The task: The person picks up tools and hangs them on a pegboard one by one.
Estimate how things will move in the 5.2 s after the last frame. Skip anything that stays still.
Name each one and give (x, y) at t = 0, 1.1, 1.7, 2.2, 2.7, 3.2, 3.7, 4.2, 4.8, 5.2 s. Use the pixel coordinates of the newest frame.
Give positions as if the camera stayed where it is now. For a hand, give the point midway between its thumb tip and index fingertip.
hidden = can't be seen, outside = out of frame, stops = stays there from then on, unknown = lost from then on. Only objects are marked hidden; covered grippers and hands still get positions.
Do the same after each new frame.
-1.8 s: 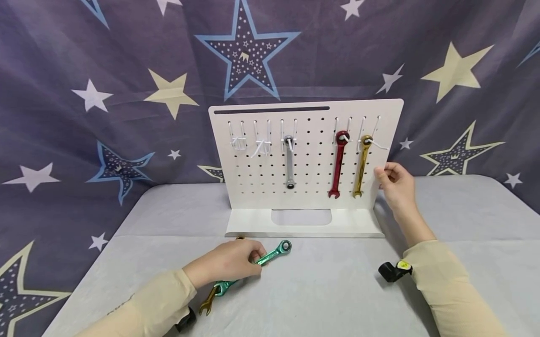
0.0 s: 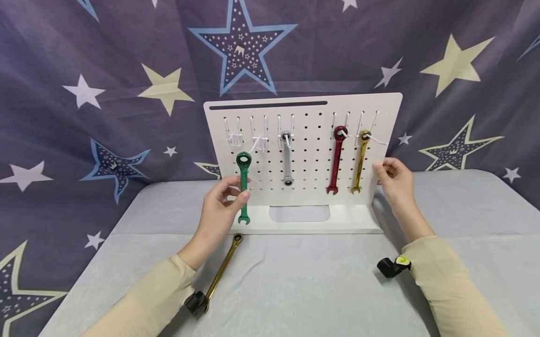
green wrench: (244, 188) (258, 170) (263, 166) stops
gold wrench: (221, 272) (221, 272) (221, 272) (221, 272) (219, 273) (217, 271) (217, 264) (225, 247) (228, 206) (227, 181)
left hand: (245, 187) (257, 166) (251, 177) (240, 233) (231, 250) (226, 252) (228, 249) (238, 233) (230, 193) (227, 166)

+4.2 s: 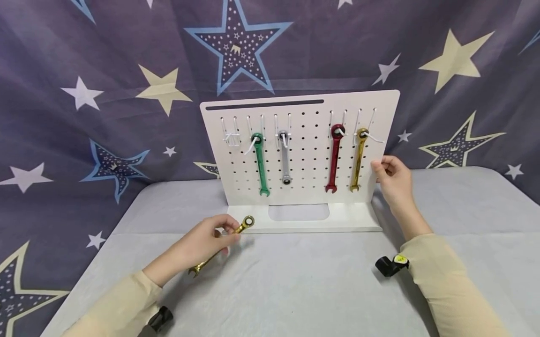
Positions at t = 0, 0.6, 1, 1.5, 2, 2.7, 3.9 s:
gold wrench: (222, 246) (225, 206) (223, 181) (222, 173) (224, 172) (231, 167) (236, 162)
left hand: (236, 233) (228, 193) (225, 166) (223, 158) (225, 155) (229, 152) (217, 207)

